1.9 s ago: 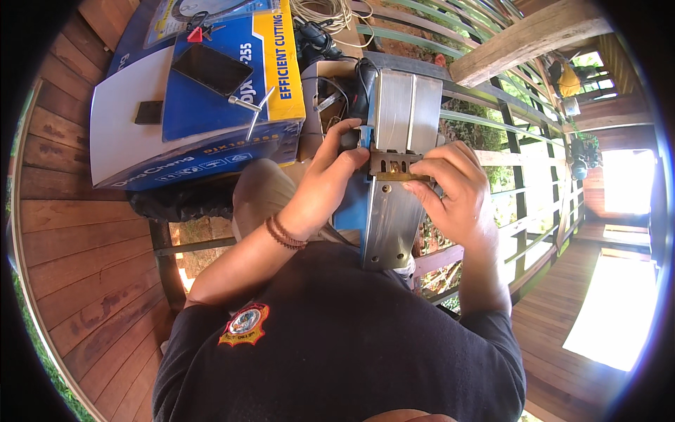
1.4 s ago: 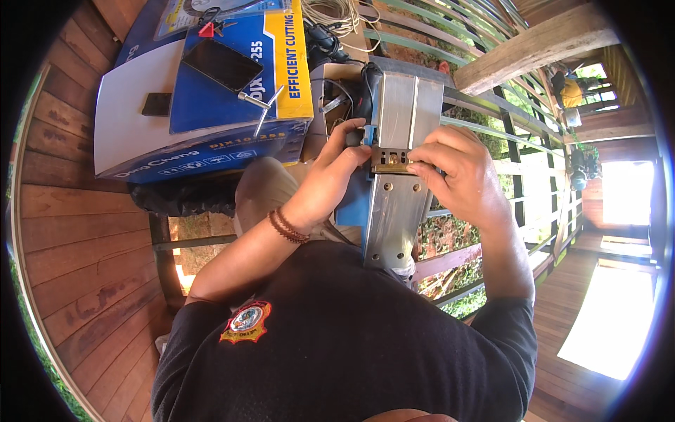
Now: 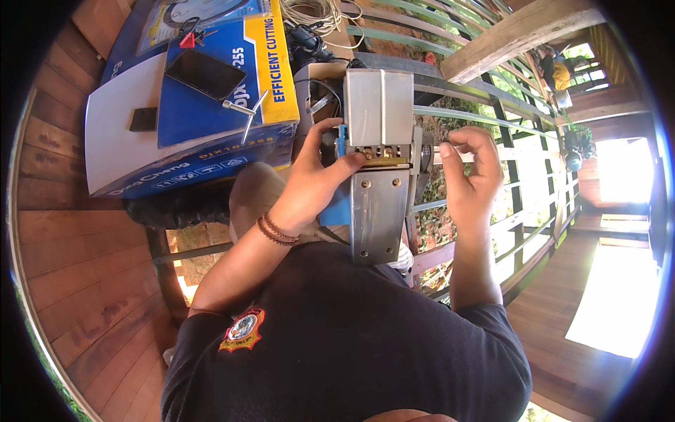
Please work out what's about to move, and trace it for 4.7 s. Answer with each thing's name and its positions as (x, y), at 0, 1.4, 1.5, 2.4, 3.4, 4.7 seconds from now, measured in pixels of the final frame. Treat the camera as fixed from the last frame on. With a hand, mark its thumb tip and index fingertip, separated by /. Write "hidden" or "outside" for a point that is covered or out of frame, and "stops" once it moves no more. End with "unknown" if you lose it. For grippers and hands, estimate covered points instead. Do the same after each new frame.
blue and grey electric planer: (378, 171) (294, 197) (296, 199) (280, 208) (268, 214) (266, 208)
left hand: (361, 157)/(345, 124) (281, 212)/(254, 201) (279, 214)/(253, 202) (258, 232)/(243, 211) (248, 231)/(232, 215) (235, 227)/(230, 209)
right hand: (434, 150)/(441, 136) (332, 139)/(324, 129) (331, 147)/(321, 138) (311, 126)/(308, 126) (349, 153)/(347, 152) (345, 146)/(344, 148)

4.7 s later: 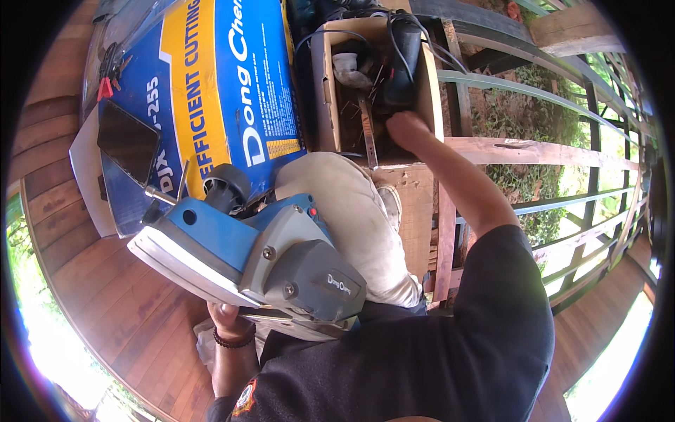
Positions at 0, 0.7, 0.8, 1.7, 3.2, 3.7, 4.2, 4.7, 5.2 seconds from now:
blue and grey electric planer: (256, 258) (255, 264) (256, 262) (288, 246) (329, 332) (355, 334) (335, 330) (322, 332) (330, 327)
slotted planer blade with brass holder: hidden hidden hidden (281, 246) (330, 320) (366, 326) (341, 318) (326, 322) (335, 316)
black three-hole blade clamp plate: hidden hidden hidden hidden (441, 367) (420, 388) (377, 386) (376, 358) (371, 362)
left hand: (213, 301)/(219, 257) (223, 302)/(224, 258) (223, 298)/(225, 257) (250, 260)/(241, 205) (294, 331)/(313, 267) (312, 329)/(315, 259) (284, 320)/(303, 261) (272, 319)/(294, 266) (279, 310)/(302, 264)
right hand: (393, 130)/(392, 131) (403, 126)/(407, 127) (400, 139)/(403, 142) (375, 114)/(377, 106) (466, 382)/(461, 332) (414, 381)/(437, 392) (397, 390)/(417, 388) (392, 370)/(404, 359) (383, 370)/(377, 374)

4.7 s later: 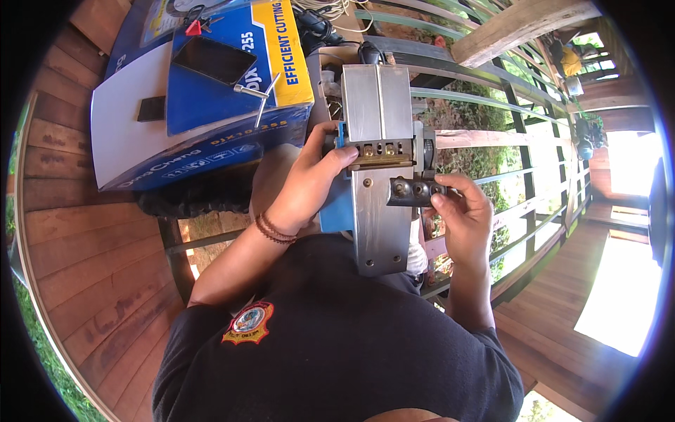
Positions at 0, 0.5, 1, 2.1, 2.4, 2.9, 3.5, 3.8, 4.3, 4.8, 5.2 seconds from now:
black three-hole blade clamp plate: (418, 192) (414, 205) (415, 204) (404, 213) (403, 211) (406, 208) (397, 167) (387, 166) (388, 165) stops
left hand: (348, 150)/(352, 128) (350, 147)/(354, 131) (356, 147)/(354, 132) (348, 165)/(348, 131) (352, 161)/(349, 130) (336, 149)/(346, 127) (347, 152)/(355, 134) (350, 155)/(352, 132) (352, 152)/(354, 131) stops
right hand: (433, 197)/(436, 176) (424, 223)/(426, 200) (428, 221)/(427, 202) (417, 233)/(419, 203) (416, 230)/(417, 202) (422, 226)/(421, 198) (424, 188)/(425, 167) (417, 194)/(421, 173) (418, 188)/(423, 171) (419, 181)/(421, 161) (415, 176)/(417, 162)

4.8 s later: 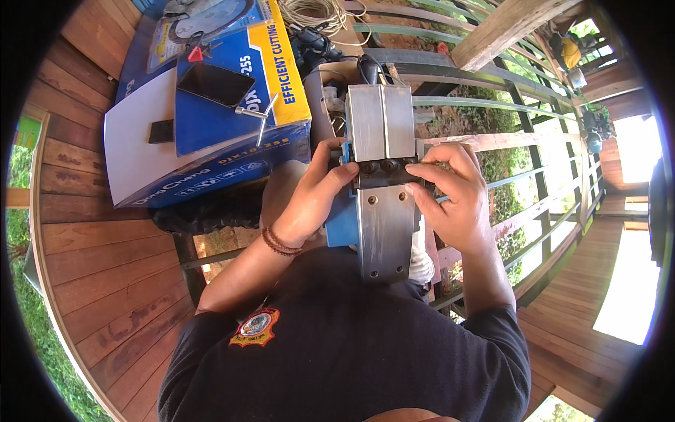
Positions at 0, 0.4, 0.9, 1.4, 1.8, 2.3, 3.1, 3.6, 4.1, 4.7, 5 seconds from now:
blue and grey electric planer: (380, 186) (379, 186) (378, 187) (364, 185) (334, 191) (257, 200) hidden hidden hidden hidden hidden
black three-hole blade clamp plate: (384, 172) (382, 172) (378, 173) (370, 170) (313, 170) (222, 198) hidden hidden hidden hidden hidden
crumpled grey cloth: (332, 99) (332, 99) (332, 99) (332, 99) (332, 99) (332, 99) (332, 99) (332, 99) (331, 101) (357, 66) (342, 110)
left hand: (349, 164)/(353, 143) (347, 163)/(353, 145) (345, 165)/(350, 146) (347, 167)/(336, 145) (291, 173)/(306, 160) (208, 206)/(234, 178) unknown
right hand: (414, 189)/(413, 170) (409, 184)/(410, 170) (405, 181)/(407, 172) (419, 182)/(428, 165) (372, 204)/(375, 175) (305, 210)/(303, 164) (366, 110)/(366, 113) (348, 131)/(349, 125) (345, 118)/(342, 106) (366, 70)/(371, 66) (332, 113)/(332, 111)

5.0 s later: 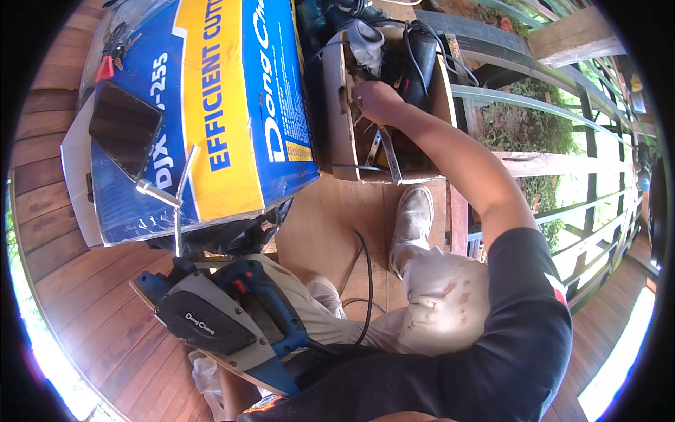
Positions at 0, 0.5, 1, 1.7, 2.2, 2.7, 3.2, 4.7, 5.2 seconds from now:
blue and grey electric planer: hidden hidden hidden (244, 273) (354, 295) (491, 272) (498, 290) (494, 287) (475, 265)
black three-hole blade clamp plate: hidden hidden hidden hidden (304, 272) (506, 248) (515, 271) (511, 264) hidden
right hand: (360, 101)/(361, 98) (349, 88)/(352, 87) (348, 102)/(349, 102) (491, 223)/(493, 219) (539, 256)/(538, 248) (546, 292)/(544, 287) (533, 305)/(544, 296) (525, 291)/(526, 286) (507, 277)/(509, 279)

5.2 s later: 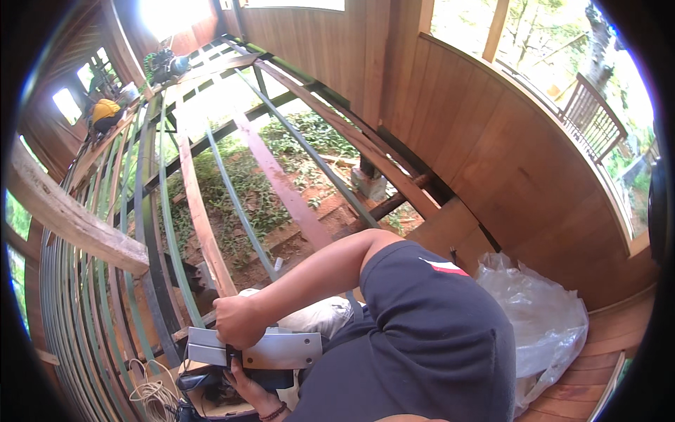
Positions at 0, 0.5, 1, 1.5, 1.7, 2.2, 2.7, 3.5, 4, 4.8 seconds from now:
blue and grey electric planer: (253, 351) (256, 355) (257, 357) (265, 354) (266, 355) (256, 341) (250, 337) (251, 346) (252, 342) (256, 341)
black three-hole blade clamp plate: hidden hidden hidden (243, 359) (247, 358) (241, 342) (237, 338) (234, 346) (238, 341) (239, 341)
left hand: (228, 360)/(227, 353) (228, 369)/(229, 360) (226, 370)/(228, 361) (237, 365)/(236, 363) (243, 362)/(237, 357) (237, 348)/(234, 343) (240, 345)/(228, 342) (234, 362)/(225, 354) (237, 359)/(223, 351) (239, 352)/(228, 349)
right hand: (239, 341)/(242, 331) (240, 347)/(240, 336) (238, 350)/(237, 340) (246, 343)/(246, 334) (244, 343)/(245, 332) (235, 332)/(237, 320) (227, 324)/(222, 314) (232, 314)/(226, 312) (240, 311)/(230, 313) (244, 311)/(241, 309)

